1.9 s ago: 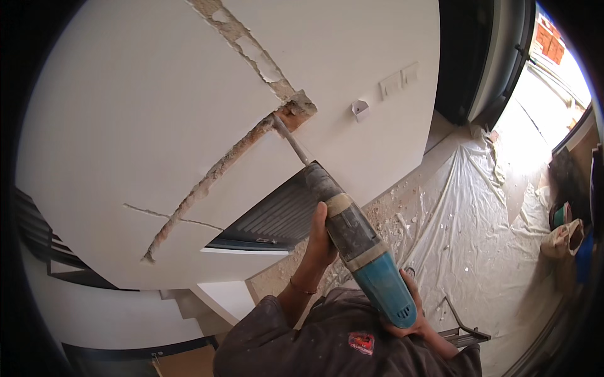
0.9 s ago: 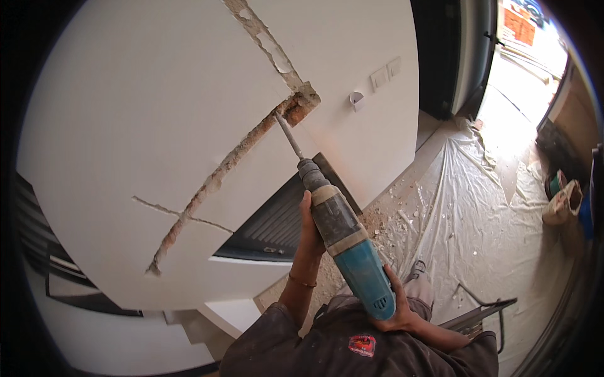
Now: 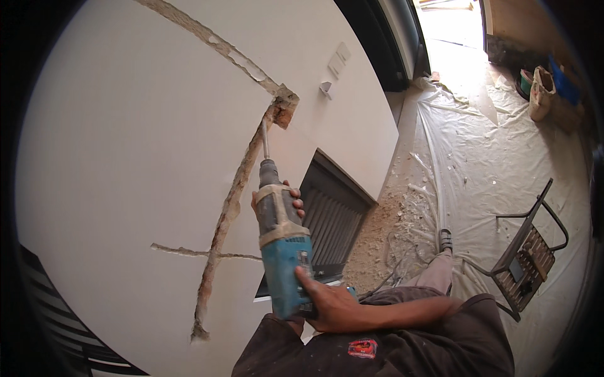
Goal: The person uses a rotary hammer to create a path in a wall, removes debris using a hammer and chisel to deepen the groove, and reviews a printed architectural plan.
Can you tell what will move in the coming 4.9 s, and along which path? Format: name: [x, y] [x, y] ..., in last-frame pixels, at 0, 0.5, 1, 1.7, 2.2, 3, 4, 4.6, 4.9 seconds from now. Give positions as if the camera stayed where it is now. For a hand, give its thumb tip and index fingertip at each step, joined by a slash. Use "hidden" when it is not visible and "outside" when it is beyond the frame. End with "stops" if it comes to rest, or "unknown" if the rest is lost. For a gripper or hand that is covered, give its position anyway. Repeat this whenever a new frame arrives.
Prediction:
teal and grey rotary hammer: [283, 228] [280, 239] [272, 225] [306, 200] [326, 237] [280, 238] [383, 170] [389, 127] [389, 135]
left hand: [253, 192]/[286, 183] [248, 201]/[283, 192] [242, 193]/[284, 188] [275, 173]/[310, 173] [287, 203]/[314, 192] [245, 204]/[278, 193] [339, 150]/[358, 149] [351, 119]/[359, 120] [350, 123]/[356, 125]
right hand: [304, 319]/[301, 265] [305, 348]/[309, 276] [290, 337]/[305, 265] [342, 290]/[349, 231] [362, 310]/[368, 259] [305, 321]/[306, 274] [444, 232]/[429, 189] [458, 156]/[437, 136] [457, 171]/[436, 149]

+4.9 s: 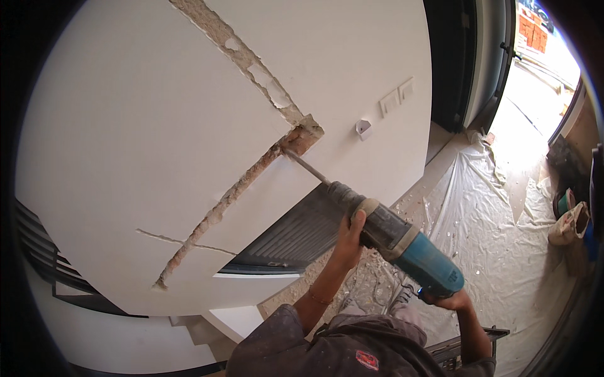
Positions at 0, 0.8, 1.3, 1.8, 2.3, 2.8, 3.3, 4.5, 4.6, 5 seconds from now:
teal and grey rotary hammer: [392, 236] [365, 261] [353, 258] [367, 267] [390, 245] [371, 255] [374, 248] [372, 233] [380, 250] [390, 236]
left hand: [359, 211]/[369, 205] [328, 228]/[354, 226] [319, 223]/[345, 225] [332, 232]/[356, 231] [354, 219]/[368, 216] [346, 232]/[357, 222] [342, 219]/[359, 217] [342, 203]/[361, 206] [344, 213]/[366, 214] [352, 200]/[375, 200]
right hand: [425, 300]/[426, 268] [397, 331]/[408, 284] [379, 328]/[395, 282] [391, 345]/[409, 294] [415, 308]/[420, 272] [392, 304]/[400, 267] [409, 315]/[423, 271] [403, 313]/[419, 266] [414, 328]/[433, 283] [424, 320]/[443, 265]

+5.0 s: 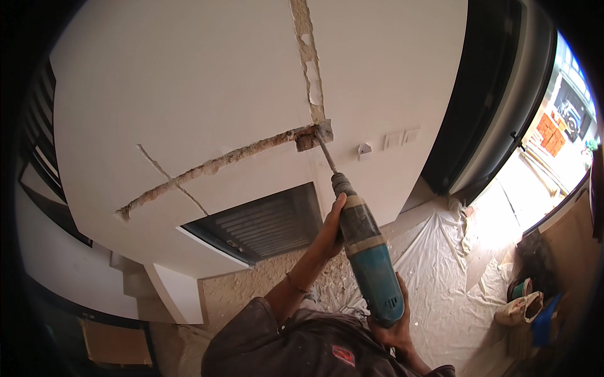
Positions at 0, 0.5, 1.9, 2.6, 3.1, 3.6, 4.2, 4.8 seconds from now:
teal and grey rotary hammer: [361, 234] [367, 231] [357, 235] [356, 224] [400, 201] [401, 152] [391, 211] [360, 246]
left hand: [342, 194]/[358, 203] [345, 194]/[361, 202] [333, 199]/[349, 205] [331, 191]/[348, 198] [372, 171]/[385, 175] [366, 130]/[388, 134] [359, 179]/[379, 183] [345, 217]/[346, 217]
right hand: [370, 318]/[398, 275] [381, 313]/[402, 270] [378, 309]/[392, 272] [379, 301]/[391, 263] [439, 273]/[440, 248] [473, 217]/[471, 188] [423, 288]/[429, 249] [368, 305]/[368, 291]

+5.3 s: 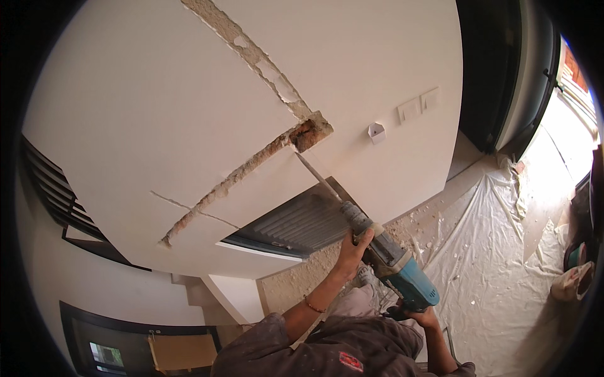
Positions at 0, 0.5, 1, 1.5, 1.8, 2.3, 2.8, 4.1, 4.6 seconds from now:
teal and grey rotary hammer: [389, 255] [396, 247] [391, 240] [354, 250] [376, 257] [364, 242] [384, 265] [388, 233] [386, 254]
left hand: [369, 230]/[367, 222] [373, 223]/[372, 214] [368, 214]/[365, 206] [333, 218]/[344, 218] [355, 227]/[364, 224] [349, 219]/[345, 210] [357, 230]/[370, 229] [371, 207]/[372, 204] [362, 223]/[369, 218]
right hand: [405, 313]/[404, 301] [416, 307]/[416, 291] [410, 299]/[411, 287] [367, 307]/[381, 275] [389, 309]/[401, 280] [372, 287]/[372, 276] [396, 323]/[411, 288] [393, 284]/[394, 273] [397, 310]/[404, 290]

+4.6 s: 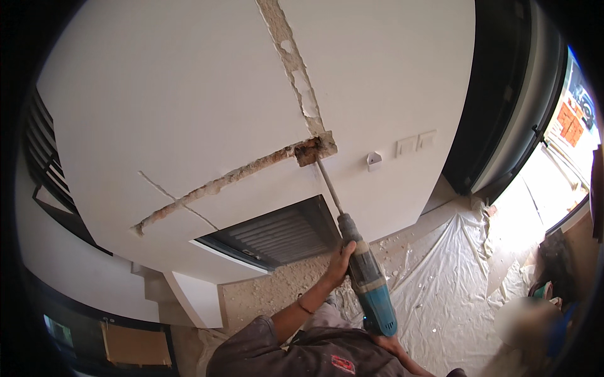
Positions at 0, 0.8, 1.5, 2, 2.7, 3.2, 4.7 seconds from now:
teal and grey rotary hammer: [366, 274] [363, 272] [378, 237] [366, 272] [335, 262] [352, 270] [350, 273]
left hand: [352, 243]/[356, 239] [351, 245]/[352, 239] [346, 201]/[368, 207] [342, 229]/[360, 233] [312, 217]/[336, 223] [335, 230]/[349, 238] [331, 230]/[346, 238]
right hand: [369, 328]/[377, 310] [361, 324]/[364, 310] [398, 327]/[428, 272] [376, 341]/[404, 306] [342, 338]/[363, 300] [356, 335]/[376, 302] [352, 339]/[372, 305]

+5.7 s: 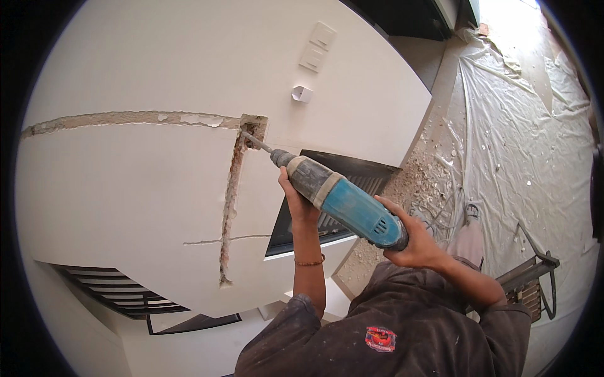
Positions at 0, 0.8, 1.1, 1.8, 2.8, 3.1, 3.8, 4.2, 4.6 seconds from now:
teal and grey rotary hammer: [320, 185] [333, 177] [375, 198] [329, 206] [293, 190] [320, 204] [328, 189] [327, 189] [367, 208]
left hand: [280, 170]/[303, 162] [294, 163]/[314, 158] [335, 178]/[350, 174] [286, 185]/[313, 179] [258, 173]/[286, 164] [279, 183]/[307, 177] [285, 171]/[304, 166] [291, 172]/[310, 165] [331, 195]/[345, 191]
right hand: [388, 249]/[380, 197] [391, 228]/[384, 187] [422, 250]/[420, 213] [387, 267]/[382, 219] [355, 258]/[343, 203] [383, 265]/[375, 215] [383, 239]/[378, 194] [386, 242]/[378, 196] [424, 253]/[418, 208]

